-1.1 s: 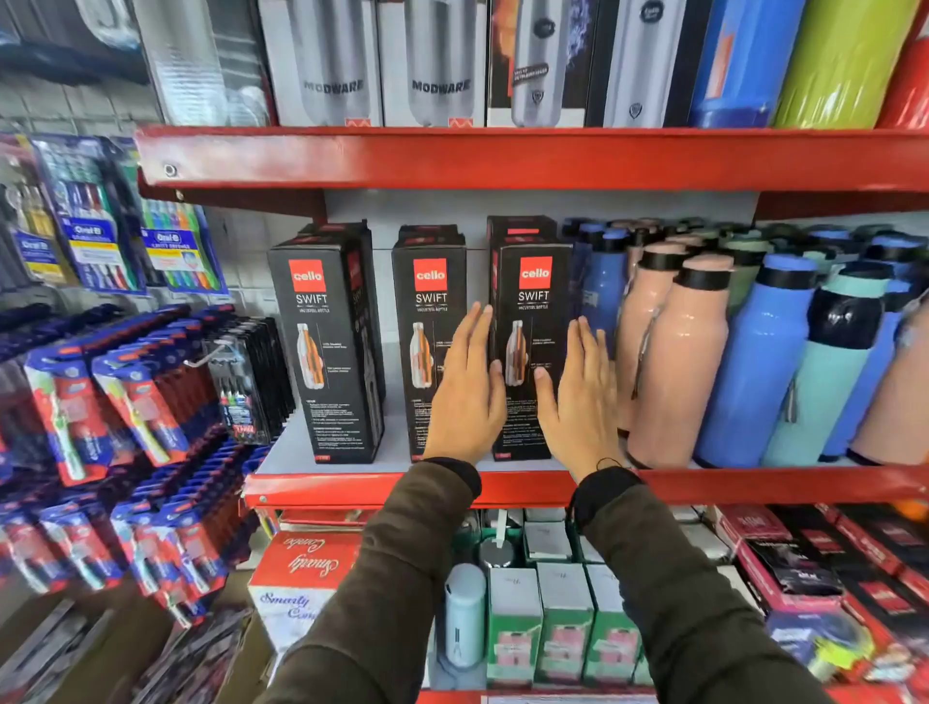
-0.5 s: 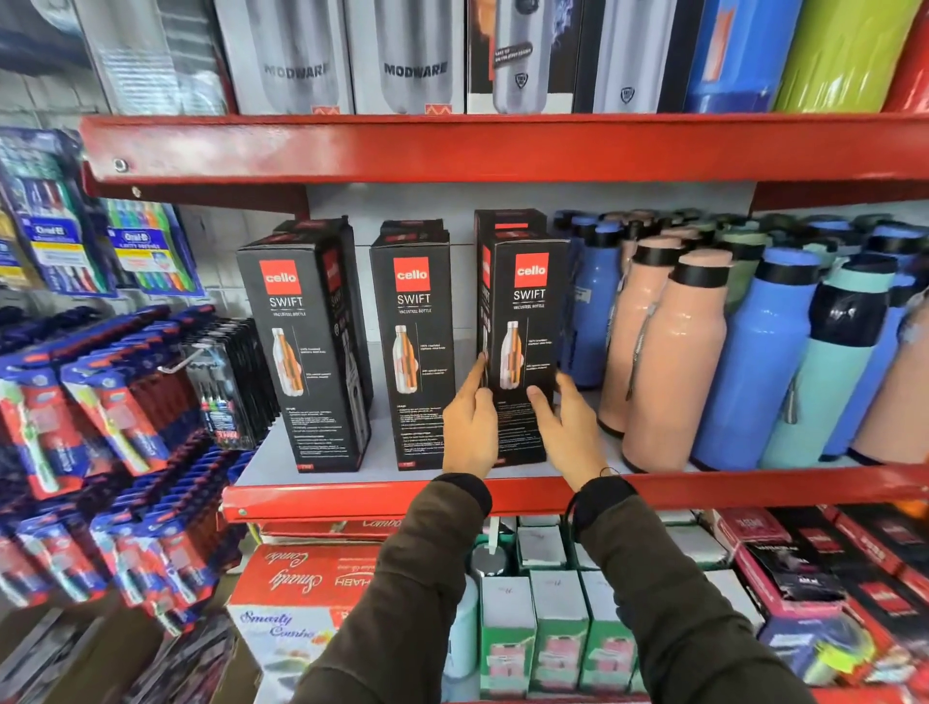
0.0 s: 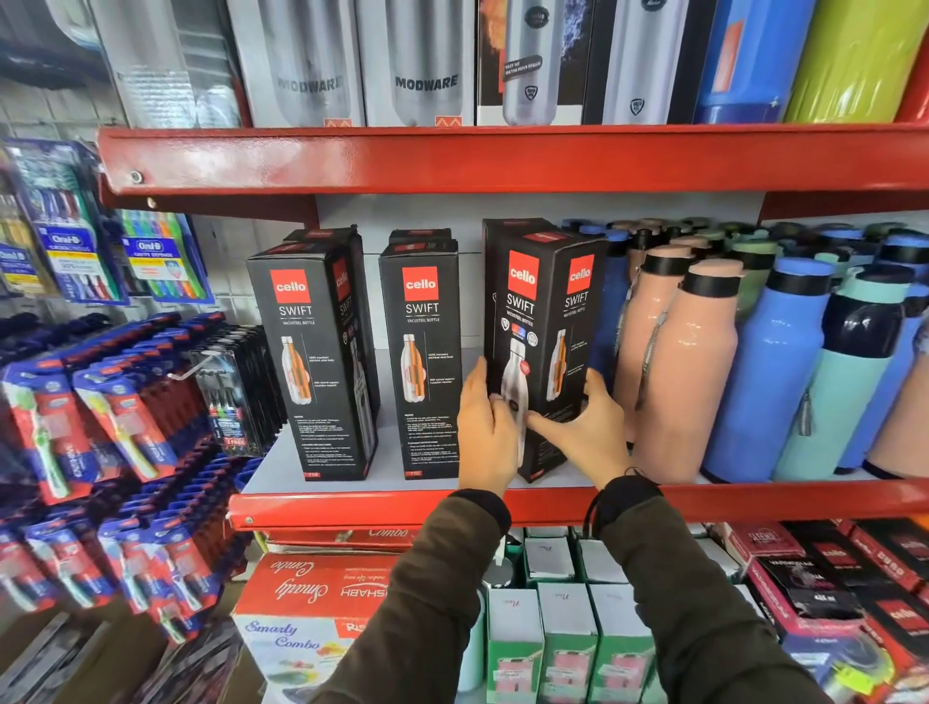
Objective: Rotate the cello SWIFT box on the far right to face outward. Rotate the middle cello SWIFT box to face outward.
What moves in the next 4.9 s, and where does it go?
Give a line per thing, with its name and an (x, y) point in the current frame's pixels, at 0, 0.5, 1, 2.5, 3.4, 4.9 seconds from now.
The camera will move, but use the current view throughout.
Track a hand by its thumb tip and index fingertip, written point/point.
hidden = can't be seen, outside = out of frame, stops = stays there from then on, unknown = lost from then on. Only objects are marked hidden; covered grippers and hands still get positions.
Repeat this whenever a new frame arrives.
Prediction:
left hand: (490, 398)/(481, 361) (495, 397)/(495, 378) (491, 404)/(486, 378) (387, 391)/(402, 377) (376, 399)/(379, 373) (341, 389)/(350, 362)
right hand: (526, 414)/(559, 376) (534, 416)/(558, 351) (543, 410)/(550, 355) (435, 417)/(454, 391) (419, 427)/(467, 366) (406, 396)/(412, 379)

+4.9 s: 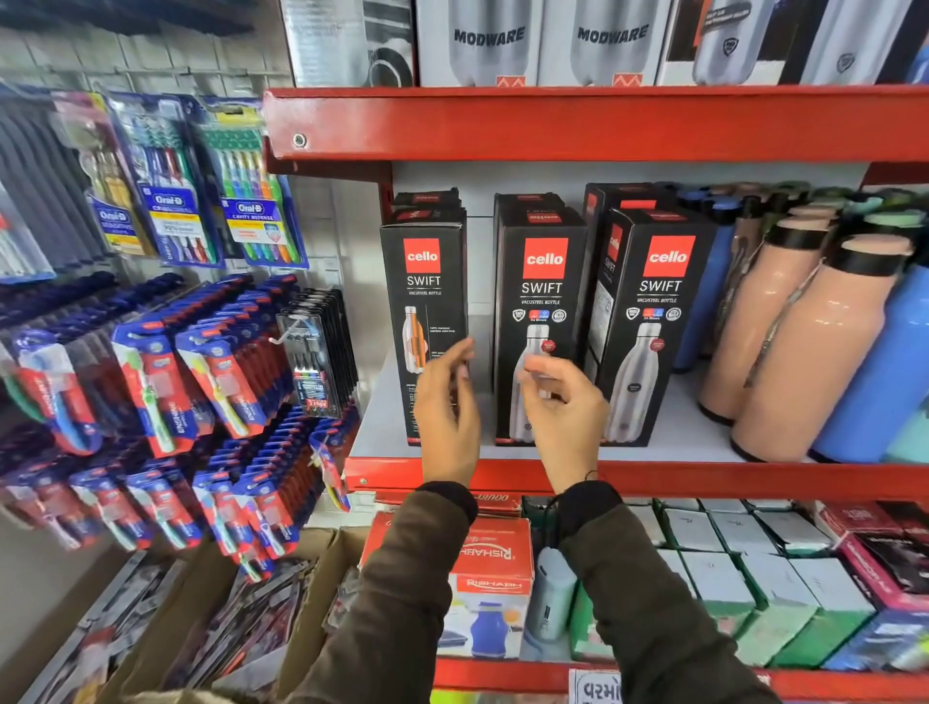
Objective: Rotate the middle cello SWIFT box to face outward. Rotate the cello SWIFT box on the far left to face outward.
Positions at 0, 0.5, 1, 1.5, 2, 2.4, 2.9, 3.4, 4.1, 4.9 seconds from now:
black cello SWIFT bottle box: (539, 329) (539, 329) (539, 329) (539, 329) (539, 329) (539, 329) (539, 329) (539, 329) (524, 338) (526, 347)
black cello SWIFT bottle box: (428, 327) (424, 336) (425, 327) (415, 329) (417, 334) (416, 338) (410, 347) stops
left hand: (462, 369)/(469, 342) (380, 372)/(404, 358) (346, 368)/(384, 361) (378, 375)/(391, 353) (384, 384)/(392, 363) (383, 389)/(388, 366) (374, 402)/(377, 377) (382, 418)/(382, 400) (490, 393)/(480, 374) (492, 415)/(479, 393)
right hand: (525, 377)/(529, 360) (436, 408)/(453, 376) (391, 394)/(453, 356) (419, 399)/(458, 350) (441, 394)/(452, 357) (446, 397)/(455, 366) (443, 412)/(451, 377) (497, 409)/(504, 380) (551, 397)/(556, 383) (558, 420)/(558, 401)

